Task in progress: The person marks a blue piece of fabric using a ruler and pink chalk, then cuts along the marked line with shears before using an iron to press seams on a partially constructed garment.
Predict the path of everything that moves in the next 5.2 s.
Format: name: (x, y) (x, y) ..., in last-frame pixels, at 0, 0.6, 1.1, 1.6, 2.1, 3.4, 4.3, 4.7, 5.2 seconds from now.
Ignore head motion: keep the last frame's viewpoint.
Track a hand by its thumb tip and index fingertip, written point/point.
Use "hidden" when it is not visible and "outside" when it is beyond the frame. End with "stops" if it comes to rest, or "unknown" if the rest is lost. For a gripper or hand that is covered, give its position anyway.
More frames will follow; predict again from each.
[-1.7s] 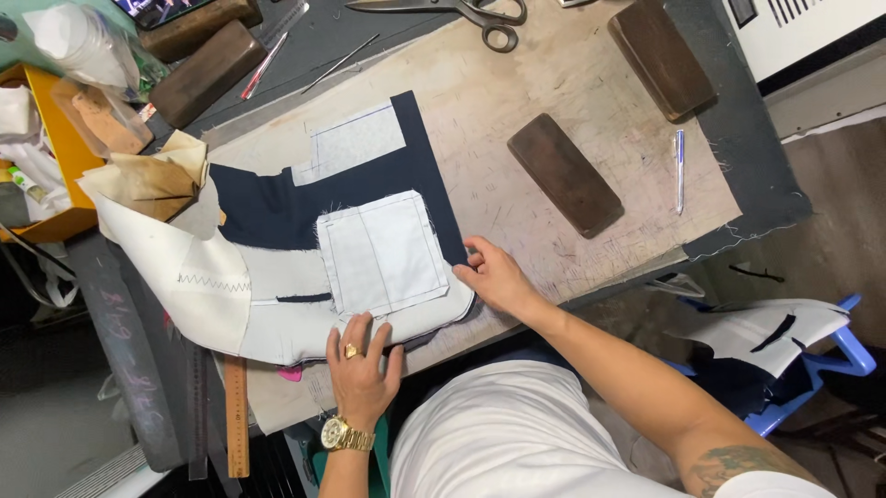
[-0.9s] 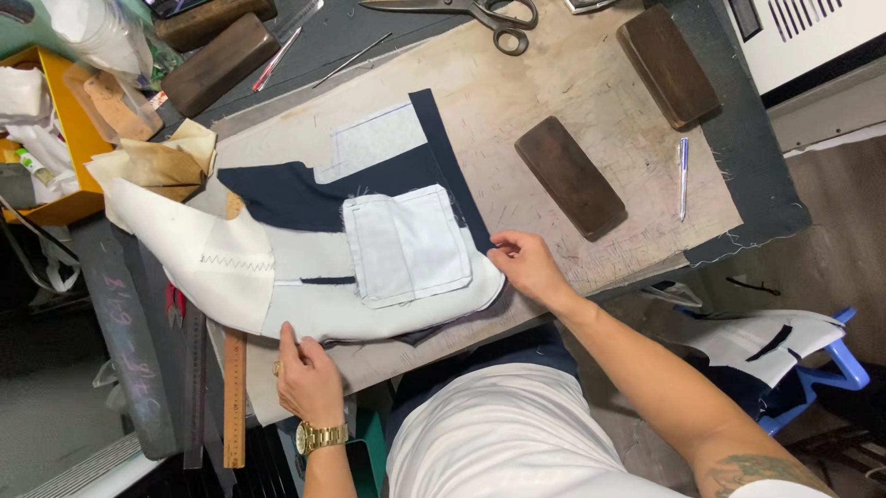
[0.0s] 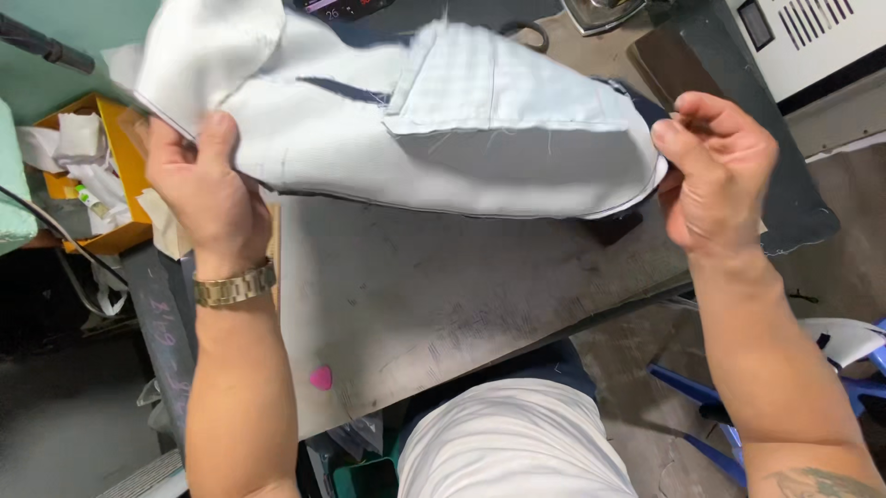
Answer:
navy and white garment panel: (388, 111) (372, 219) stops
brown rectangular weight block: (616, 228) (616, 228) (616, 228) (616, 228) (564, 180) (460, 307) (467, 294) (432, 303) (432, 303)
left hand: (225, 119)/(204, 93) (276, 207)/(247, 179) (439, 355)/(447, 343) (429, 335)/(421, 315) (413, 334)/(413, 325) (462, 340)/(447, 309) (476, 322)/(458, 291) (309, 376)/(301, 369) (330, 389)/(318, 398)
right hand: (647, 136)/(661, 114) (449, 354)/(443, 332) (513, 309)/(512, 305) (489, 307)/(488, 294) (571, 220)/(588, 185) (522, 293)/(520, 282) (525, 259)/(519, 255) (569, 221)/(566, 218) (384, 386)/(375, 372)

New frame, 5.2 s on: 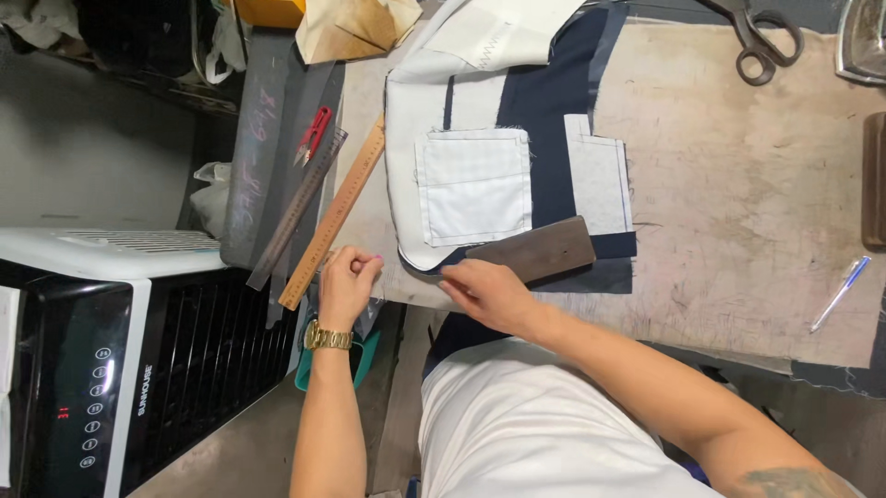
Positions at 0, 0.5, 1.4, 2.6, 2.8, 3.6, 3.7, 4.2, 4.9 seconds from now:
pink tailor's chalk: (374, 259) (487, 256) (695, 298) (650, 286) stops
clear plastic ruler: (298, 209) (303, 188) (614, 190) (619, 180) stops
left hand: (385, 262)/(371, 264) (293, 218)/(277, 211) (634, 222)/(631, 177) (631, 234)/(624, 172) stops
right hand: (447, 288)/(444, 272) (482, 262)/(483, 263) (688, 292)/(684, 293) (645, 284)/(648, 286) stops

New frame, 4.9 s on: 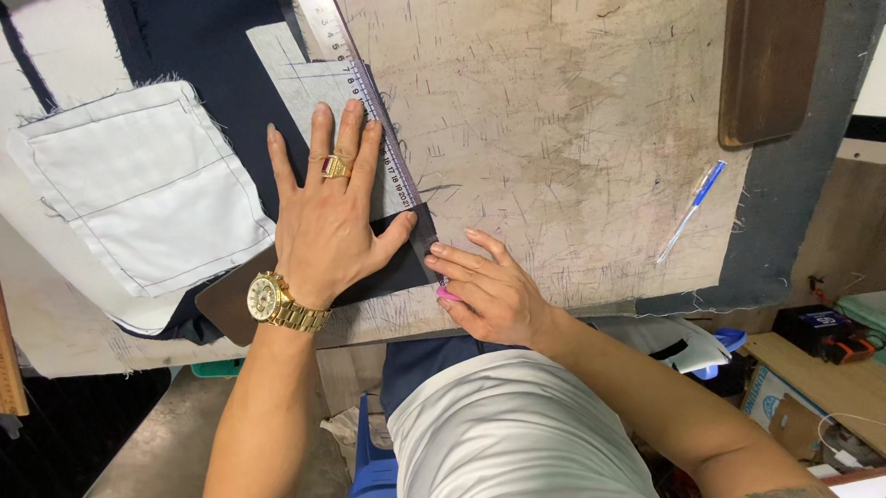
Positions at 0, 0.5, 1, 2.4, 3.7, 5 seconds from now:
pink tailor's chalk: (447, 295) (446, 294) (446, 292) (441, 295) (430, 206) (561, 233)
clear plastic ruler: (386, 142) (385, 142) (385, 142) (386, 143) (387, 151) (408, 173)
left hand: (415, 215)/(376, 121) (414, 216)/(375, 122) (416, 217)/(376, 120) (415, 217)/(374, 122) (416, 215)/(373, 125) (437, 233)/(408, 142)
right hand: (442, 293)/(444, 292) (441, 293)/(444, 292) (440, 292)/(442, 291) (440, 300)/(440, 294) (434, 212)/(426, 198) (576, 218)/(584, 202)

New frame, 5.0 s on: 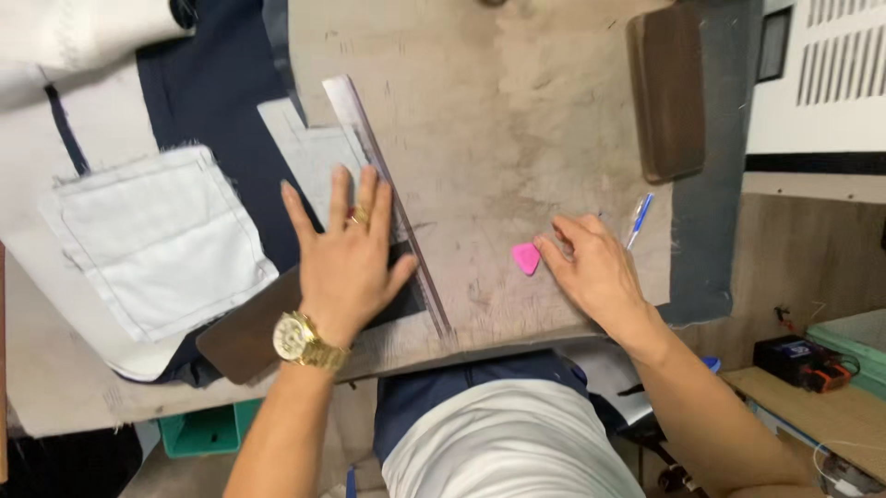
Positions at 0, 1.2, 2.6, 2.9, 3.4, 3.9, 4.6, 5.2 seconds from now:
clear plastic ruler: (392, 208) (498, 233) stops
large dark tailor's shears: hidden (503, 342) (463, 341) (461, 340) (462, 340) (463, 340) (460, 340) (480, 355)
left hand: (419, 256)/(391, 179) (374, 263)/(379, 261) (377, 279)/(382, 271) (371, 280)/(378, 271) (376, 274)/(380, 266) stops
right hand: (538, 238)/(544, 226) (512, 406)/(514, 396) (455, 397)/(461, 381) (452, 395)/(457, 377) (454, 394)/(457, 382) (454, 394)/(458, 388) (450, 393)/(460, 393) (481, 410)/(480, 391)

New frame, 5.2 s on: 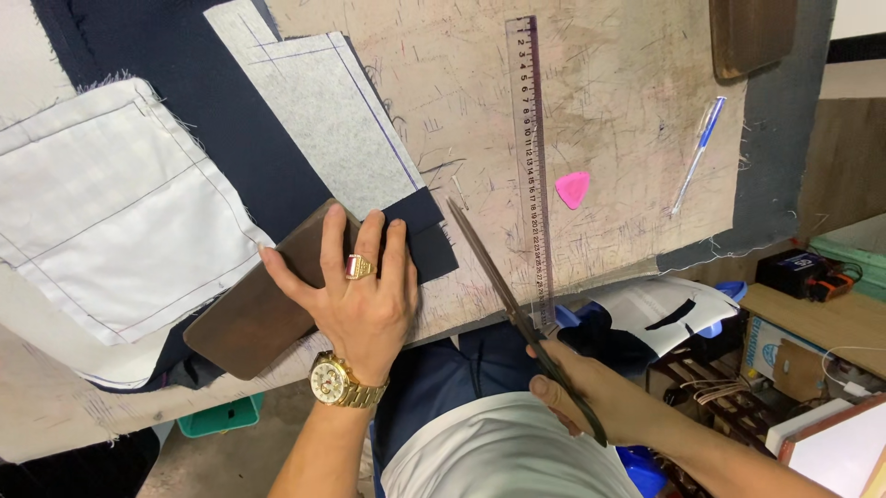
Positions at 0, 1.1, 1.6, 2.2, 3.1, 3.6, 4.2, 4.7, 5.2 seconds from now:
large dark tailor's shears: (518, 317) (501, 313) (500, 314) (509, 320) (503, 322) (500, 318) stops
left hand: (387, 234)/(398, 228) (408, 226)/(418, 215) (406, 225)/(418, 215) (416, 219)/(413, 215) (414, 217)/(422, 216) stops
right hand: (531, 380)/(519, 355) (504, 377)/(503, 354) (497, 377)/(503, 360) (519, 385)/(506, 361) (503, 384)/(505, 361) (498, 381)/(502, 365) (495, 381)/(500, 364) (494, 379)/(497, 367) (494, 378)/(499, 374)

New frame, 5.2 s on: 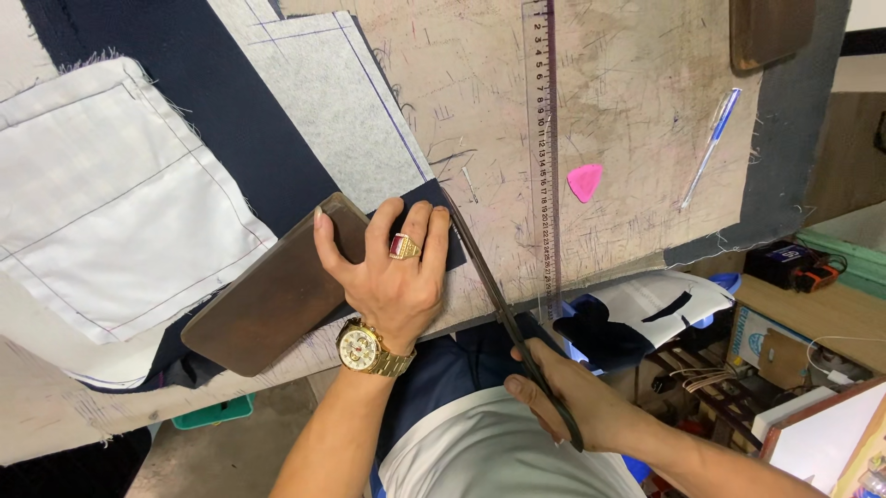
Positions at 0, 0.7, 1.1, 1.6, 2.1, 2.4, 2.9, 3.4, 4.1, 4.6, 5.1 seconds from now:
large dark tailor's shears: (505, 314) (504, 311) (503, 311) (507, 314) (505, 313) (504, 313) (497, 263) (450, 191) stops
left hand: (427, 213)/(437, 211) (426, 213)/(436, 211) (427, 211)/(437, 211) (427, 210)/(437, 212) (427, 210)/(437, 211) (428, 208)/(437, 212) (428, 230)/(433, 230) (430, 228)/(434, 219) (436, 233)/(435, 219) (442, 239)/(435, 218) (432, 227)/(435, 216)
right hand: (504, 377)/(507, 372) (500, 375)/(504, 357) (500, 378)/(502, 364) (507, 381)/(507, 364) (501, 381)/(506, 368) (502, 383)/(504, 363) (513, 335)/(492, 320) (468, 267)/(450, 267) (446, 265)/(447, 261) stops

